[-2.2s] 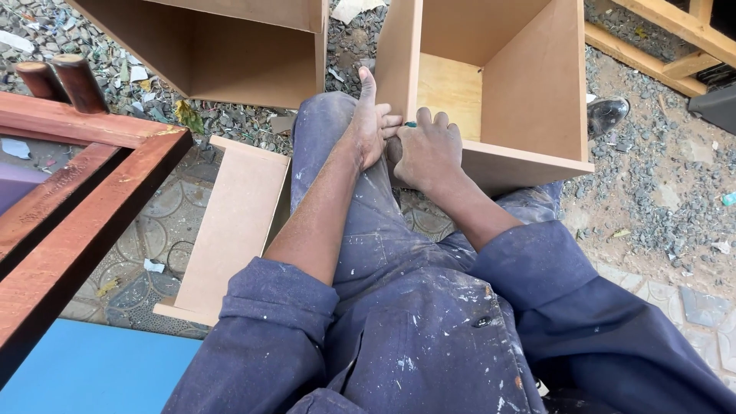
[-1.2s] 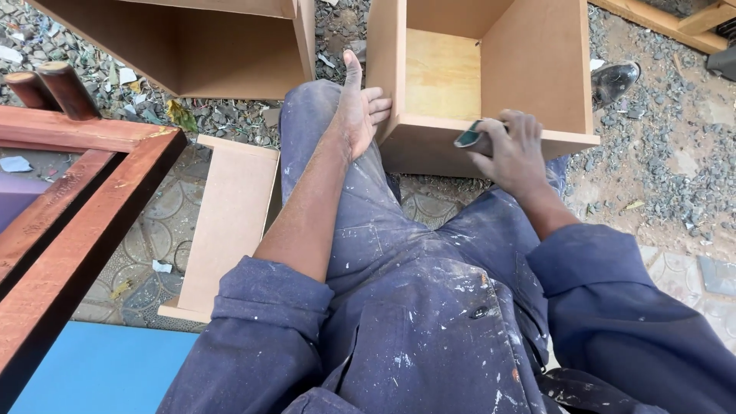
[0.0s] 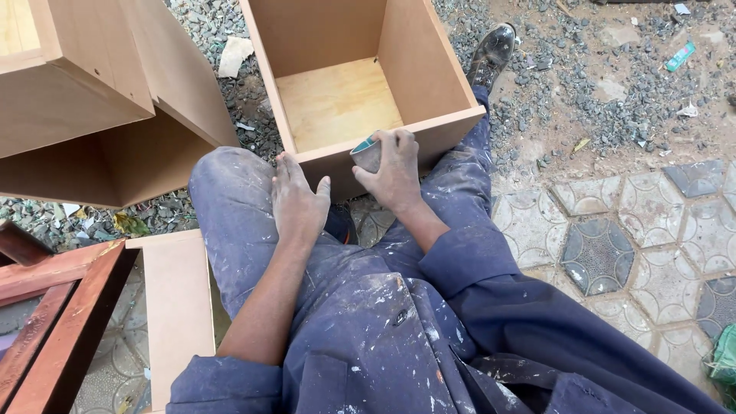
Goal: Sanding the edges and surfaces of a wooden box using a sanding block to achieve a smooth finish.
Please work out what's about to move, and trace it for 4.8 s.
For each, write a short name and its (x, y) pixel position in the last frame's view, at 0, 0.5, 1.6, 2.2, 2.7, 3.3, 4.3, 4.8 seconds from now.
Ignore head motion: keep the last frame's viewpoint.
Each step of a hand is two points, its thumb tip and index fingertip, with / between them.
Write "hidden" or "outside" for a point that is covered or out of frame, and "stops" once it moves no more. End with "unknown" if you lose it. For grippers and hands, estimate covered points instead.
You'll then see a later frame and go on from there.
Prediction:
open wooden drawer box: (357, 83) (361, 83) (363, 81) (355, 90) (359, 91) (355, 93) (344, 92) (352, 87)
rolled grey and teal sandpaper block: (368, 155) (356, 146) (304, 165) (401, 148) (315, 167) (409, 146) (307, 177) (381, 149)
left hand: (327, 181)/(284, 156) (287, 153)/(310, 170) (234, 159)/(275, 154) (305, 153)/(291, 151) (283, 154)/(293, 151) (282, 158)/(290, 151) (246, 149)/(291, 151) (291, 155)/(299, 152)
right hand: (355, 172)/(374, 137) (341, 153)/(363, 136) (295, 184)/(308, 159) (384, 146)/(402, 132) (310, 185)/(319, 154) (389, 170)/(422, 127) (305, 201)/(309, 161) (370, 169)/(384, 146)

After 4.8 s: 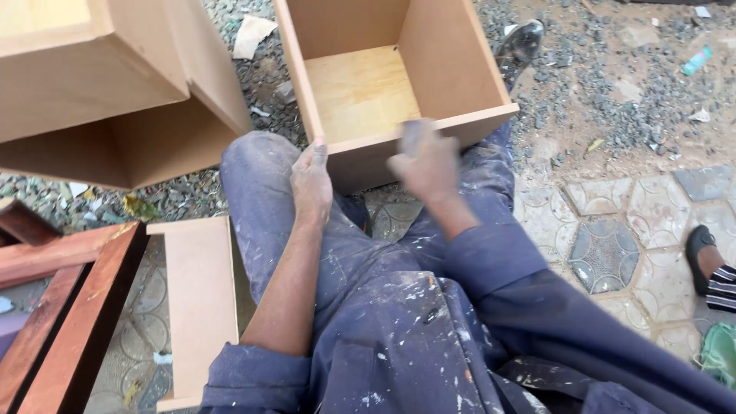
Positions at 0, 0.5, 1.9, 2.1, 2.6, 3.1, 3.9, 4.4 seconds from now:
open wooden drawer box: (389, 74) (395, 78) (393, 84) (394, 81) (400, 73) (406, 75) stops
rolled grey and teal sandpaper block: (413, 140) (451, 136) (471, 115) (414, 123) (507, 116) (501, 133) (511, 135) (452, 135)
left hand: (321, 141)/(326, 139) (339, 156)/(340, 154) (345, 148)/(337, 146) (376, 160)/(370, 141) (382, 163)/(367, 172) (395, 170)/(394, 135) (434, 134)/(432, 132) (412, 104)/(409, 124)
right hand: (401, 161)/(416, 138) (435, 157)/(456, 128) (476, 148)/(483, 103) (423, 154)/(412, 123) (504, 142)/(513, 114) (483, 153)/(511, 114) (492, 141)/(524, 116) (438, 150)/(453, 121)

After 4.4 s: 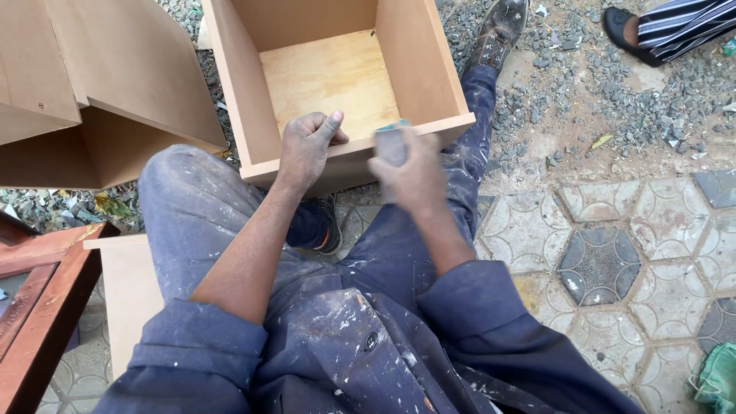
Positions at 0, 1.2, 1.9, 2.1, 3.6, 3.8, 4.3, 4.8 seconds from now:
open wooden drawer box: (336, 76) (339, 86) (328, 80) (308, 75) (344, 79) (345, 75) (351, 96) (316, 109)
rolled grey and teal sandpaper block: (391, 146) (374, 153) (456, 138) (431, 153) (485, 163) (471, 167) (459, 164) (421, 178)
left hand: (342, 113)/(344, 136) (236, 136)/(255, 146) (326, 180)/(312, 155) (347, 169)/(332, 159) (440, 149)/(402, 158) (429, 149)/(398, 160) (405, 200)/(368, 205) (361, 218)/(334, 215)
right hand: (372, 165)/(396, 128) (356, 170)/(378, 143) (425, 144)/(456, 124) (409, 155)/(446, 129) (492, 157)/(490, 139) (477, 161)/(470, 142) (465, 156)/(458, 141) (396, 202)/(419, 152)

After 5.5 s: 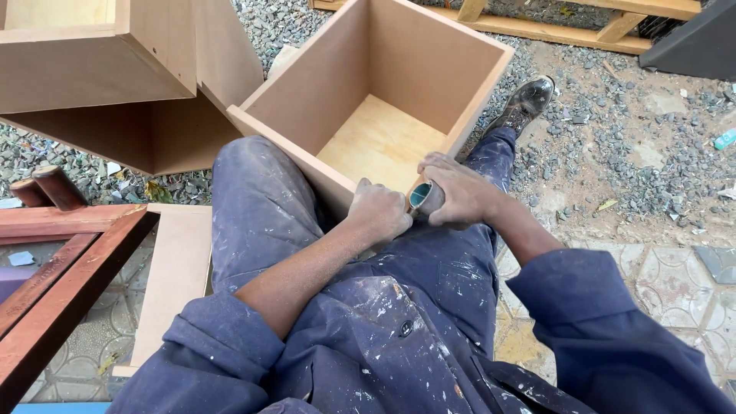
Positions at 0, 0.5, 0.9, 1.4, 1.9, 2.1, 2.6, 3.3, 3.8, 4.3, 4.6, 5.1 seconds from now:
open wooden drawer box: (370, 109) (395, 122) (386, 110) (375, 102) (366, 104) (361, 105) (355, 114) (355, 114) (355, 114) (355, 114) (355, 114) (366, 111)
rolled grey and teal sandpaper block: (425, 200) (423, 199) (377, 202) (402, 187) (405, 189) (405, 174) (402, 183) (399, 187) (405, 184) (411, 188) (408, 185) (368, 181)
left hand: (404, 216)/(393, 214) (399, 211)/(390, 208) (350, 200)/(347, 194) (360, 194)/(351, 182) (361, 183)/(348, 185) (353, 183)/(341, 183) (373, 193)/(389, 173) (375, 200)/(385, 188) (374, 190)/(393, 183) (386, 206)/(400, 194) (374, 202)/(385, 199) (341, 153)/(311, 144)
right hand: (434, 224)/(432, 189) (421, 228)/(432, 193) (375, 217)/(388, 192) (382, 206)/(407, 176) (382, 203)/(416, 166) (382, 185)/(418, 154) (400, 166)/(417, 166) (396, 167)/(417, 166) (411, 166)/(425, 172) (393, 176)/(413, 175) (390, 189)/(407, 180) (362, 204)/(360, 169)

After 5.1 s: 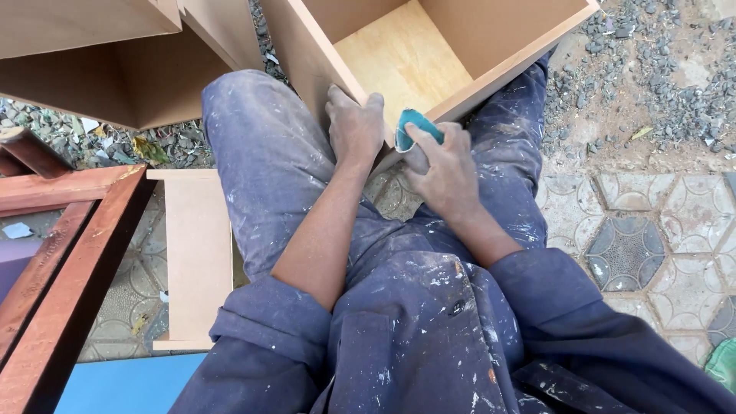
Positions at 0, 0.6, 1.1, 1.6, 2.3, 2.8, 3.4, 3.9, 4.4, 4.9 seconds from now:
rolled grey and teal sandpaper block: (415, 139) (419, 139) (436, 114) (423, 132) (438, 139) (420, 153) (416, 152) (416, 137) (412, 131) (408, 138)
left hand: (377, 100)/(335, 87) (376, 103)/(337, 89) (377, 103)/(343, 98) (380, 108)/(345, 98) (379, 107)/(339, 99) (381, 108)/(338, 101) (379, 104)/(340, 104) (365, 85)/(355, 109) (363, 90)/(357, 109) (365, 89)/(342, 105)
right hand: (406, 166)/(407, 124) (414, 157)/(407, 136) (436, 121)/(425, 110) (408, 158)/(406, 148) (420, 168)/(438, 117) (415, 143)/(421, 115) (403, 144)/(427, 132) (402, 123)/(421, 100) (411, 122)/(417, 122) (398, 116)/(401, 113)

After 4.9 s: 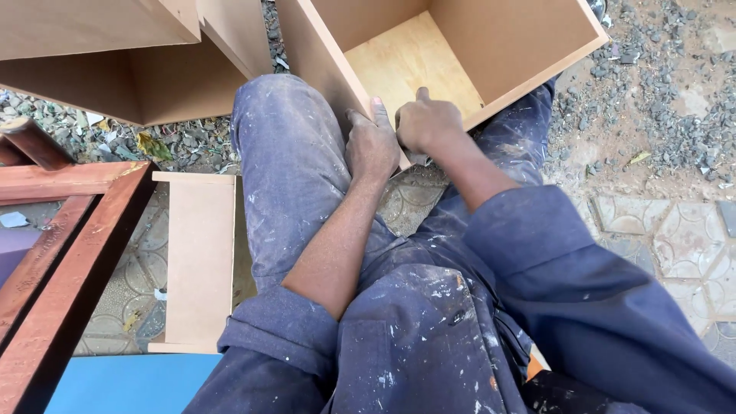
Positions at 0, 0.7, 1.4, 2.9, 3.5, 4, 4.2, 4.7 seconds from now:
open wooden drawer box: (432, 55) (434, 63) (422, 57) (422, 69) (428, 66) (424, 66) (427, 66) (416, 59)
rolled grey and teal sandpaper block: (416, 152) (452, 141) (428, 147) (472, 148) (444, 147) (482, 133) (431, 161) (470, 122)
left hand: (377, 102)/(352, 115) (386, 103)/(355, 113) (386, 114)/(347, 114) (391, 122)/(350, 118) (395, 125)/(352, 118) stops
right hand: (407, 130)/(411, 126) (447, 113)/(461, 110) (431, 139)/(444, 125) (512, 121)/(478, 120) (427, 139)/(461, 112) (474, 120)/(500, 100) (418, 152)/(428, 132) (466, 102)/(486, 90)

